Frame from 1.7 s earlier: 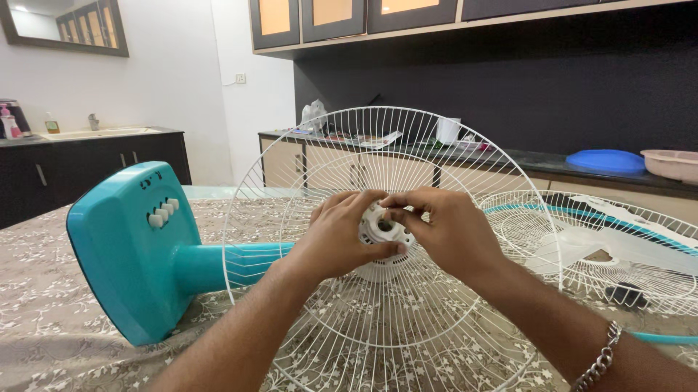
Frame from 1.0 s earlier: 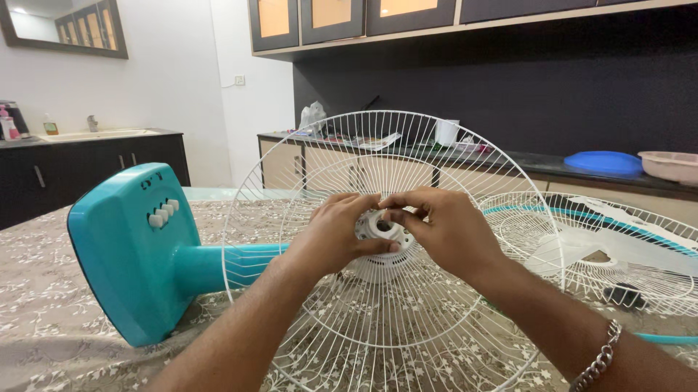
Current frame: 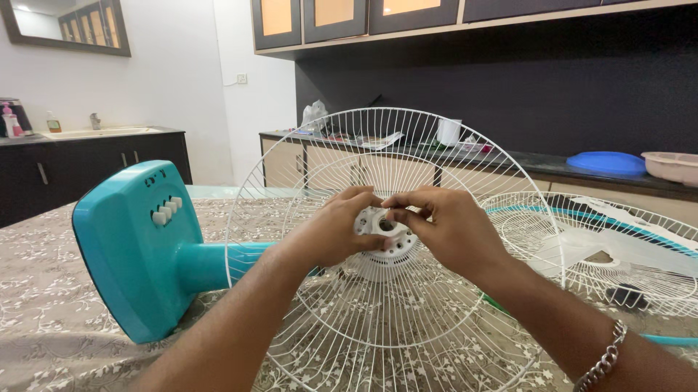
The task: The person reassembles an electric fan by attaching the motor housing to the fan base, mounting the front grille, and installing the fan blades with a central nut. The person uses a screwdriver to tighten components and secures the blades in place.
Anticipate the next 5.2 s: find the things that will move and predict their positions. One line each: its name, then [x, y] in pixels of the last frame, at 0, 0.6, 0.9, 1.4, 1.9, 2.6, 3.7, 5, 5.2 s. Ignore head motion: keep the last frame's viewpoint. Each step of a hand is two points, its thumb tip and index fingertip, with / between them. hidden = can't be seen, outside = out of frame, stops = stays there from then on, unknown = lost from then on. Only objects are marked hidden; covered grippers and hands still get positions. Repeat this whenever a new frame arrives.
left hand: [393, 249]/[379, 207] [409, 242]/[381, 208] [406, 244]/[381, 215] [392, 248]/[387, 205] [398, 250]/[384, 210] [403, 251]/[370, 201] [372, 245]/[357, 161] [391, 285]/[383, 194] [391, 284]/[374, 188]
right hand: [394, 220]/[389, 210] [395, 217]/[387, 206] [394, 217]/[387, 206] [394, 219]/[388, 208] [396, 219]/[389, 207] [395, 219]/[388, 207] [395, 223]/[389, 211] [391, 221]/[387, 197] [389, 232]/[400, 188]

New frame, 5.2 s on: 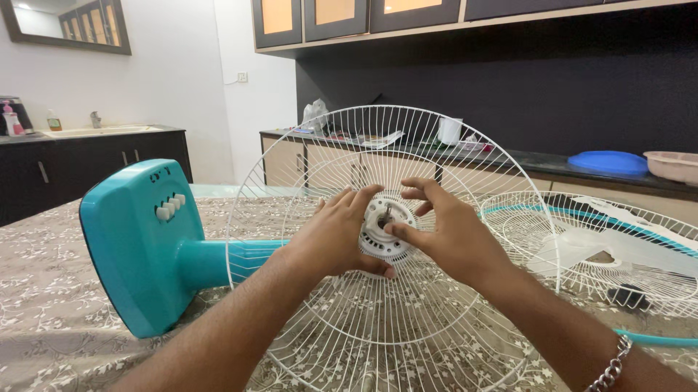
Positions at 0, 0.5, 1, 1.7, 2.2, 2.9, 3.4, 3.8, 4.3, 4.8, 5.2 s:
right hand: [390, 232]/[401, 187] [391, 248]/[410, 219] [385, 237]/[409, 214] [399, 226]/[421, 225] [393, 232]/[414, 218] [390, 232]/[411, 215] [387, 244]/[386, 202] [379, 246]/[403, 224] [383, 254]/[392, 221] [379, 255]/[378, 212] [378, 246]/[412, 234]

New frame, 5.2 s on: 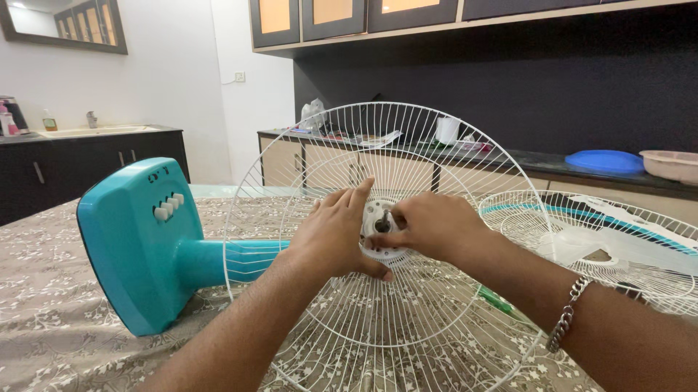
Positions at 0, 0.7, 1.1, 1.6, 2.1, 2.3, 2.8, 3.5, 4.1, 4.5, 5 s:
left hand: [392, 289]/[364, 179] [392, 292]/[366, 180] [391, 289]/[364, 179] [391, 291]/[364, 177] [392, 290]/[368, 177] [392, 290]/[368, 176] [391, 291]/[366, 178] [391, 291]/[368, 177] [393, 290]/[368, 180] [392, 221]/[389, 216] [388, 218]/[388, 215]
right hand: [374, 246]/[409, 234] [371, 252]/[412, 239] [370, 251]/[403, 251] [386, 251]/[401, 220] [383, 252]/[389, 218] [398, 252]/[379, 212] [366, 250]/[408, 245] [401, 246]/[391, 212] [381, 256]/[393, 216] [377, 256]/[403, 219] [369, 249]/[402, 238]

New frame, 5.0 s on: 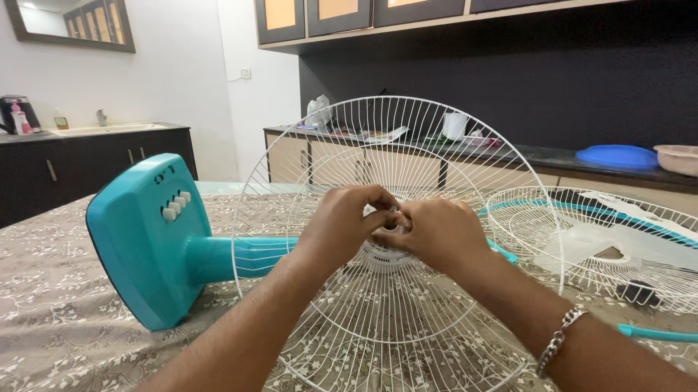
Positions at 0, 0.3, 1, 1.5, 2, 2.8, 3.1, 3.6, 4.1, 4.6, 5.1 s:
white plastic lock nut: [389, 226] [391, 226] [388, 225] [391, 225] [391, 228] [395, 226] [394, 225] [398, 230] [411, 234] [407, 231] [405, 228]
left hand: [393, 216]/[393, 213] [393, 215]/[391, 212] [391, 210]/[391, 209] [395, 214]/[392, 211] [394, 213]/[393, 211] [399, 214]/[397, 211] [399, 212]/[397, 209] [407, 213]/[403, 209] [416, 217]/[411, 211] [412, 213]/[404, 209] [408, 216]/[402, 212]
right hand: [375, 246]/[407, 235] [399, 243]/[405, 218] [379, 241]/[397, 219] [404, 242]/[412, 210] [372, 243]/[406, 224] [408, 237]/[405, 208] [410, 234]/[409, 206] [397, 249]/[408, 211] [409, 256]/[421, 221] [406, 248]/[420, 214] [390, 245]/[418, 219]

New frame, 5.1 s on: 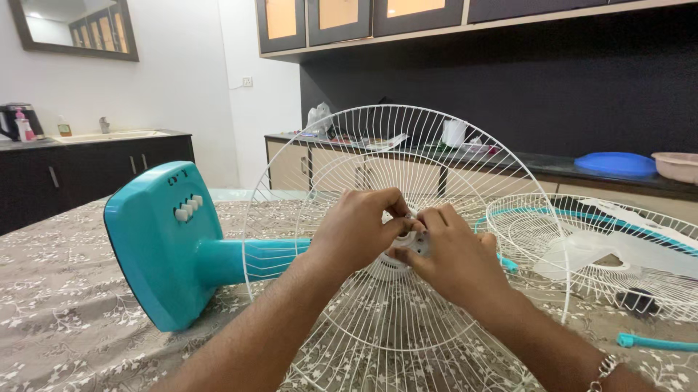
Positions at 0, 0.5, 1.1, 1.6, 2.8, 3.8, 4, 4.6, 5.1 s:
white plastic lock nut: [406, 236] [398, 232] [396, 226] stops
left hand: [408, 224]/[402, 220] [409, 256]/[380, 214] [398, 254]/[390, 215] [383, 253]/[401, 221] [423, 244]/[401, 209] [394, 256]/[403, 210] [409, 253]/[372, 206] [421, 236]/[378, 213] [424, 235]/[391, 211]
right hand: [391, 253]/[418, 227] [408, 234]/[400, 212] [405, 217]/[396, 207] [406, 221]/[395, 219] [408, 214]/[398, 209] [409, 221]/[399, 218] stops

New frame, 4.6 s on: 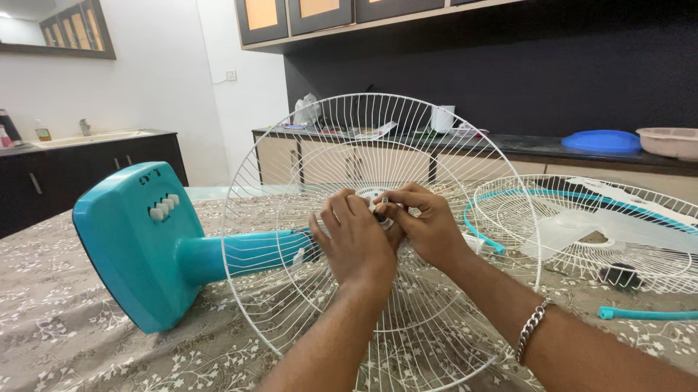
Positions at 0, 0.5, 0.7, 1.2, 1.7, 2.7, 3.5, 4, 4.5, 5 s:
translucent three-blade fan propeller: [578, 225] [578, 225] [578, 225] [578, 225] [578, 225] [578, 225] [571, 226] [607, 121] [373, 203] [373, 192]
white wire rear fan grille: [381, 232] [381, 232] [381, 232] [381, 232] [381, 232] [371, 229] [368, 232] [368, 228] [366, 233] [366, 233]
left hand: [400, 226]/[356, 205] [401, 226]/[368, 203] [406, 233]/[377, 207] [390, 245]/[378, 218] [301, 169]/[266, 147] [225, 212]/[247, 218] [266, 175]/[247, 159] [320, 130]/[309, 129] [310, 145]/[322, 153] [359, 183]/[356, 183]
right hand: [383, 210]/[376, 205] [385, 210]/[375, 209] [385, 211]/[376, 209] [385, 214]/[378, 210] [454, 197]/[485, 164] [520, 225]/[511, 236] [564, 230]/[619, 212] [614, 133]/[642, 111] [448, 189]/[449, 183] [449, 186]/[453, 178]

